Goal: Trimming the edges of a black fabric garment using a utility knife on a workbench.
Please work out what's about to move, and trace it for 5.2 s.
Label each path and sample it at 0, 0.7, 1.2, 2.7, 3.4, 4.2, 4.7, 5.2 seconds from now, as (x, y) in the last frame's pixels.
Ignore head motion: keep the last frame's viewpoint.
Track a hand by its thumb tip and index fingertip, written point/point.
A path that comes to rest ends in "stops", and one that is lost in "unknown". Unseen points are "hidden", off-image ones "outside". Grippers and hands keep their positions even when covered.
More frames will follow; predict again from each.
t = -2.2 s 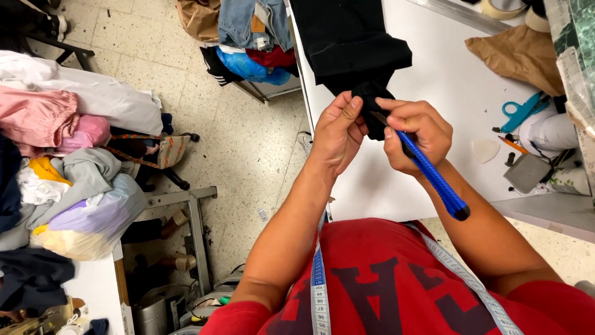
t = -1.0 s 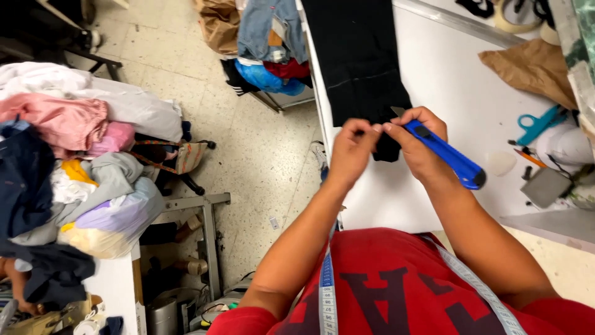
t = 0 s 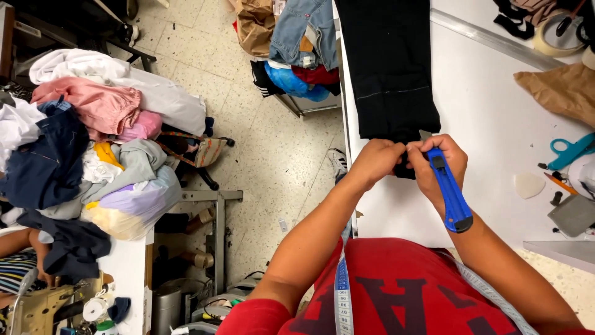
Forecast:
blue utility knife: (447, 186) (458, 178) (455, 176) (468, 177) (445, 183) (458, 179) (490, 192) (489, 191)
left hand: (403, 148)/(402, 159) (397, 144)/(399, 155) (404, 150)/(401, 162) (406, 150)/(407, 156) (403, 144)/(401, 157) (405, 144)/(404, 158) (407, 139)/(407, 151) (410, 138)/(408, 152)
right hand: (412, 146)/(421, 152) (408, 138)/(421, 143) (408, 139)/(424, 143) (413, 143)/(426, 145) (417, 142)/(429, 148) (418, 141)/(430, 146) (435, 150)/(416, 144) (432, 147)/(418, 141)

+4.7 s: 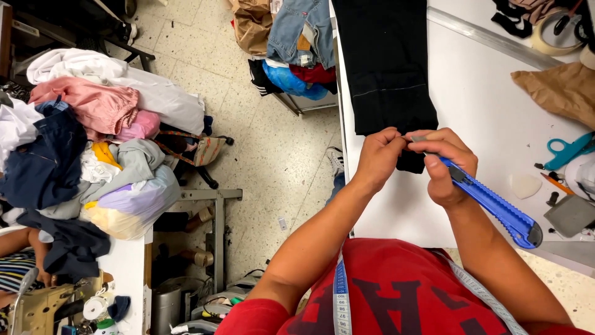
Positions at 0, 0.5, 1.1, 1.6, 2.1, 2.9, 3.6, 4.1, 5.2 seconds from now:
black trousers: (387, 73) (386, 74) (391, 64) (391, 62) (392, 60) (389, 60) (384, 62) (384, 60) (386, 55)
blue utility knife: (483, 195) (483, 194) (479, 199) (467, 194) (480, 211) (498, 183) (478, 176) (464, 198) (464, 197)
left hand: (402, 141)/(402, 153) (405, 140)/(403, 154) (406, 132)/(410, 145) (406, 135)/(411, 146) (402, 144)/(400, 156) (400, 146)/(396, 157) (393, 137)/(397, 155) (394, 128)/(401, 144) (394, 137)/(392, 156)
right hand: (429, 153)/(410, 147) (426, 150)/(412, 143) (428, 148)/(439, 142) (417, 145)/(427, 145) (435, 158)/(441, 159) (445, 128)/(446, 122) (418, 125)/(430, 132) (415, 149)/(422, 138) (418, 148)/(425, 149)

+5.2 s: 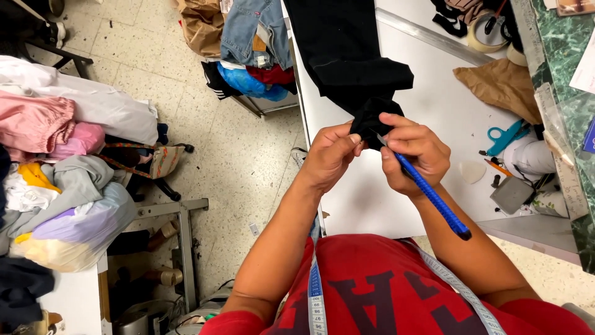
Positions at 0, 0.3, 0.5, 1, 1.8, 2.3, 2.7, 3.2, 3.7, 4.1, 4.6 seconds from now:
blue utility knife: (428, 191) (437, 193) (436, 160) (416, 169) (415, 180) (423, 179) (424, 170) (420, 176) (422, 176) (425, 171) (430, 170)
left hand: (358, 137)/(358, 155) (358, 136)/(355, 153) (364, 136)/(365, 154) (347, 128)/(346, 143) (360, 113)/(365, 132) (379, 138)/(383, 145) (374, 126)/(381, 133) (375, 135)/(373, 148) (369, 141)/(374, 147) (369, 140)/(374, 144) (372, 135)/(375, 142)
right hand: (382, 146)/(388, 147) (395, 153)/(401, 148) (381, 128)/(398, 121) (383, 120)/(393, 131) (382, 136)/(391, 135) (388, 126)/(395, 132) (387, 123)/(394, 128) (387, 122)/(402, 135) (374, 129)/(389, 138) (373, 130)/(388, 136) (382, 126)/(396, 134)

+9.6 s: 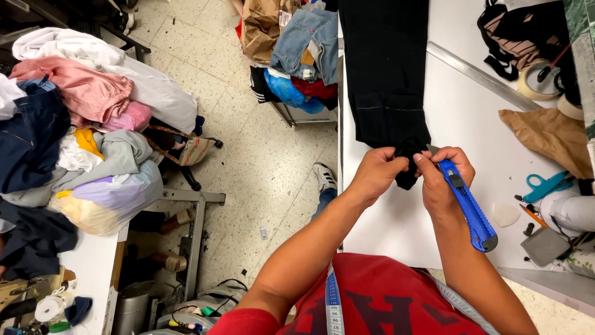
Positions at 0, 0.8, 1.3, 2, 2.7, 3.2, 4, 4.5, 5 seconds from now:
blue utility knife: (466, 202) (468, 199) (469, 199) (454, 224) (462, 219) (468, 218) stops
left hand: (410, 165)/(406, 169) (412, 164)/(410, 168) (412, 162)/(414, 167) (413, 151)/(414, 161) (408, 156)/(409, 165) stops
right hand: (416, 153)/(431, 161) (417, 151)/(433, 159) (421, 150)/(435, 156) (422, 162)/(424, 159) (424, 163)/(430, 162) stops

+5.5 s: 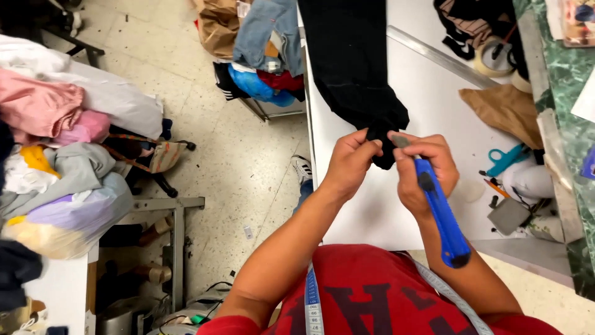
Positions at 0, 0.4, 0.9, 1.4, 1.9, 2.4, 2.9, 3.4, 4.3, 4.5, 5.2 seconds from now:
black trousers: (351, 70) (353, 64) (356, 59) (359, 60) (359, 54) (348, 59) (351, 59) (349, 61) (342, 48) (341, 56) (347, 45)
blue utility knife: (437, 207) (447, 215) (431, 214) (439, 223) (454, 227) (427, 177) (434, 182) (425, 193) (410, 187) (421, 182) (442, 205)
left hand: (383, 142)/(386, 150) (384, 142)/(389, 151) (385, 147)/(389, 159) (382, 150)/(381, 164) (379, 141)/(381, 151) (384, 142)/(365, 133) (376, 148)/(375, 146) (384, 160)/(368, 150) (368, 138)/(380, 152) (379, 140)/(386, 152) (376, 134)/(379, 147)
right hand: (399, 146)/(405, 153) (408, 156)/(409, 153) (396, 159)/(401, 162) (405, 165)/(415, 168) (430, 178)/(438, 171) (394, 129)/(402, 134) (415, 126)/(426, 139) (395, 142)/(408, 151) (394, 143)/(404, 142) (399, 137)/(409, 133) (396, 153)/(409, 148)

